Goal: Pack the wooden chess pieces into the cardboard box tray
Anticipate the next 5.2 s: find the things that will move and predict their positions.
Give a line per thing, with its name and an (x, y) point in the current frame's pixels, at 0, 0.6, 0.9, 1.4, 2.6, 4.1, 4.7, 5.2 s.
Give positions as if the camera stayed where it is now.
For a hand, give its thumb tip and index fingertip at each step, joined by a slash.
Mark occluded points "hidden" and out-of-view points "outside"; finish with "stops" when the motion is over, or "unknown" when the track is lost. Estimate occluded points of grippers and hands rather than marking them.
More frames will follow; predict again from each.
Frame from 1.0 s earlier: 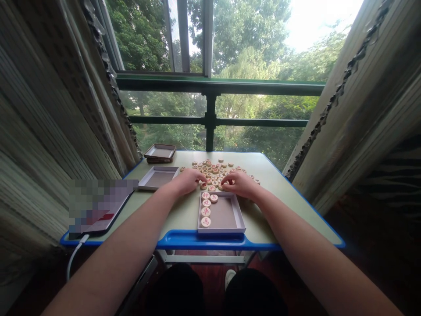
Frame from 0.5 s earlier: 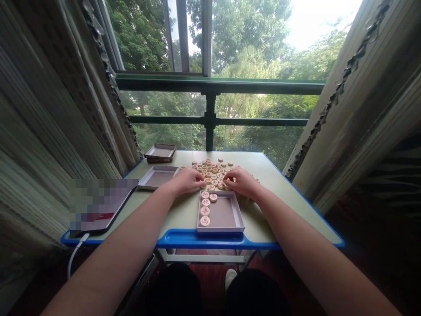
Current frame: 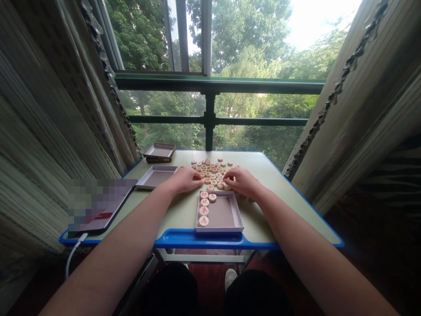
round wooden chess piece: hidden hidden (213, 172) (215, 174) (214, 194) stops
left hand: (205, 183)/(201, 183) (209, 171)/(211, 167) (214, 175)/(218, 173) (216, 176)/(218, 171) (209, 173)/(210, 173) (203, 177)/(205, 176) (205, 175)/(204, 170) (215, 182)/(210, 176)
right hand: (225, 179)/(224, 182) (219, 184)/(218, 179) (216, 182)/(212, 171) (215, 180)/(214, 176) (213, 198)/(214, 194) (235, 176)/(232, 176) (229, 175)/(226, 174) (219, 175)/(220, 182)

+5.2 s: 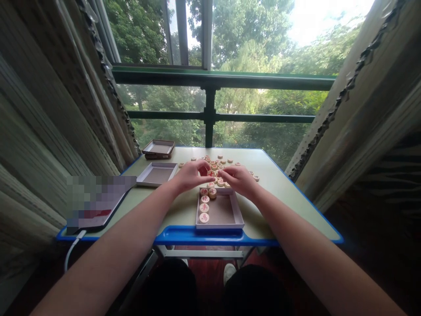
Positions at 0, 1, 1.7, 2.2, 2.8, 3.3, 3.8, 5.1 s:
round wooden chess piece: (216, 175) (217, 204) (214, 201) stops
left hand: (215, 179)/(211, 173) (215, 179)/(208, 181) (210, 181)/(206, 183) (210, 182)/(204, 184) (209, 182)/(205, 184) (209, 182)/(205, 184) (209, 182)/(205, 184) (205, 173)/(207, 173)
right hand: (219, 172)/(221, 179) (220, 201)/(225, 203) (220, 203)/(221, 202) (219, 204)/(220, 203) (218, 201)/(210, 203) (217, 205)/(211, 208) (217, 216)/(212, 219) (226, 175)/(224, 176)

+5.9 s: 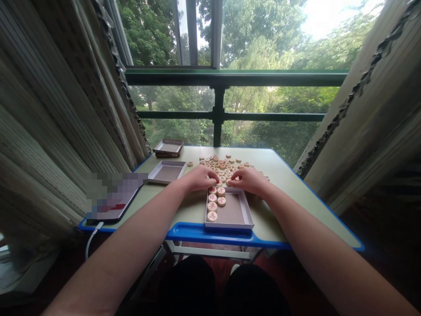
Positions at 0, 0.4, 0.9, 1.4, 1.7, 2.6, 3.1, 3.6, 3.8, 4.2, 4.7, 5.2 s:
round wooden chess piece: (230, 183) (229, 181) (221, 198) stops
round wooden chess piece: hidden hidden hidden hidden hidden hidden hidden (223, 174) (225, 174) (230, 175) (230, 207) (230, 208)
left hand: (213, 181)/(219, 183) (215, 181)/(218, 184) (214, 181)/(218, 183) (213, 180)/(218, 179) (214, 180)/(216, 180) (217, 180)/(219, 178) (216, 183)/(216, 178) (223, 179)/(222, 173) (224, 178)/(224, 174) (224, 177)/(223, 174) (221, 178)/(220, 177) (219, 178)/(218, 177)
right hand: (228, 182)/(232, 181) (229, 181)/(230, 180) (224, 200)/(223, 199) (228, 195)/(225, 191) (235, 186)/(235, 188) (233, 184)/(237, 189) (233, 184)/(237, 188) (229, 178)/(228, 176) (225, 180)/(225, 177) (228, 178)/(228, 176) (233, 207)/(232, 205) (235, 206)/(230, 205)

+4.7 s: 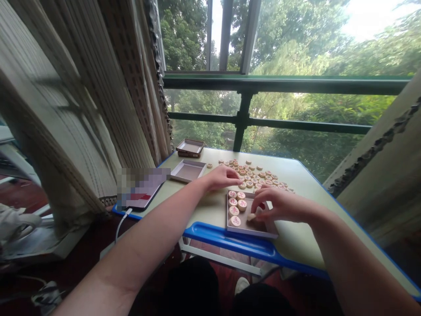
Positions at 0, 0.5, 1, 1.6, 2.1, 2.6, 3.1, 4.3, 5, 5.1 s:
round wooden chess piece: (251, 217) (250, 217) (249, 221) (250, 224) (248, 224) (251, 223) (248, 217) (243, 215) stops
left hand: (242, 185)/(240, 184) (240, 184)/(238, 183) (237, 185)/(236, 184) (237, 183)/(233, 185) (236, 184)/(231, 186) (236, 185)/(230, 187) (235, 185)/(230, 187) stops
right hand: (255, 217)/(253, 215) (256, 216)/(251, 214) (253, 221)/(257, 217) (253, 225)/(257, 220) (251, 225)/(254, 222) (256, 223)/(253, 219) (254, 219)/(252, 217) (249, 218)/(255, 216) (246, 221)/(256, 216) (246, 221)/(256, 216)

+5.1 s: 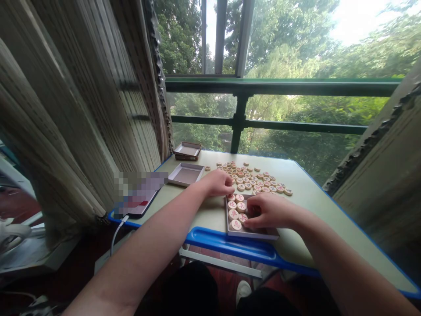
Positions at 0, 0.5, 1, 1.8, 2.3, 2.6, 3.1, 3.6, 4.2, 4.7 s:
round wooden chess piece: hidden hidden hidden hidden hidden hidden (255, 176) (263, 171) (252, 191) (255, 209)
left hand: (231, 189)/(229, 191) (231, 189)/(228, 191) (232, 189)/(229, 191) (225, 183)/(235, 184) (232, 183)/(232, 184) (233, 183)/(232, 182) (232, 182)/(233, 179) (231, 182)/(232, 180) (232, 184)/(231, 182) (233, 185)/(232, 183)
right hand: (246, 222)/(256, 217) (246, 222)/(257, 217) (250, 192)/(263, 200) (262, 187)/(259, 189) (252, 187)/(259, 191) (253, 185)/(257, 187) (254, 177)/(256, 175) (260, 172)/(259, 166) (253, 193)/(250, 190) (253, 209)/(253, 207)

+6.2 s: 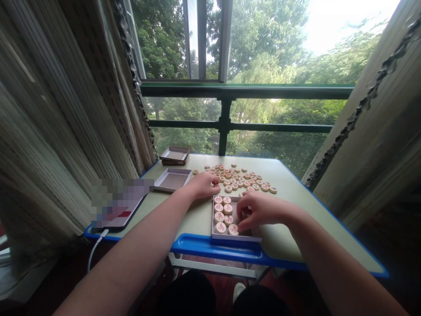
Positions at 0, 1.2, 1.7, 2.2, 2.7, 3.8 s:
round wooden chess piece: hidden (228, 185) (231, 181) (231, 183) (232, 202) (228, 215)
left hand: (220, 187)/(219, 186) (230, 190)/(229, 182) (230, 188)/(230, 179) (232, 188)/(231, 181) (221, 180)/(224, 181) (219, 183)/(220, 186)
right hand: (239, 229)/(242, 222) (232, 189)/(234, 194) (232, 182)/(233, 187) (232, 185)/(232, 181) (234, 205)/(232, 198) (230, 222)/(229, 212)

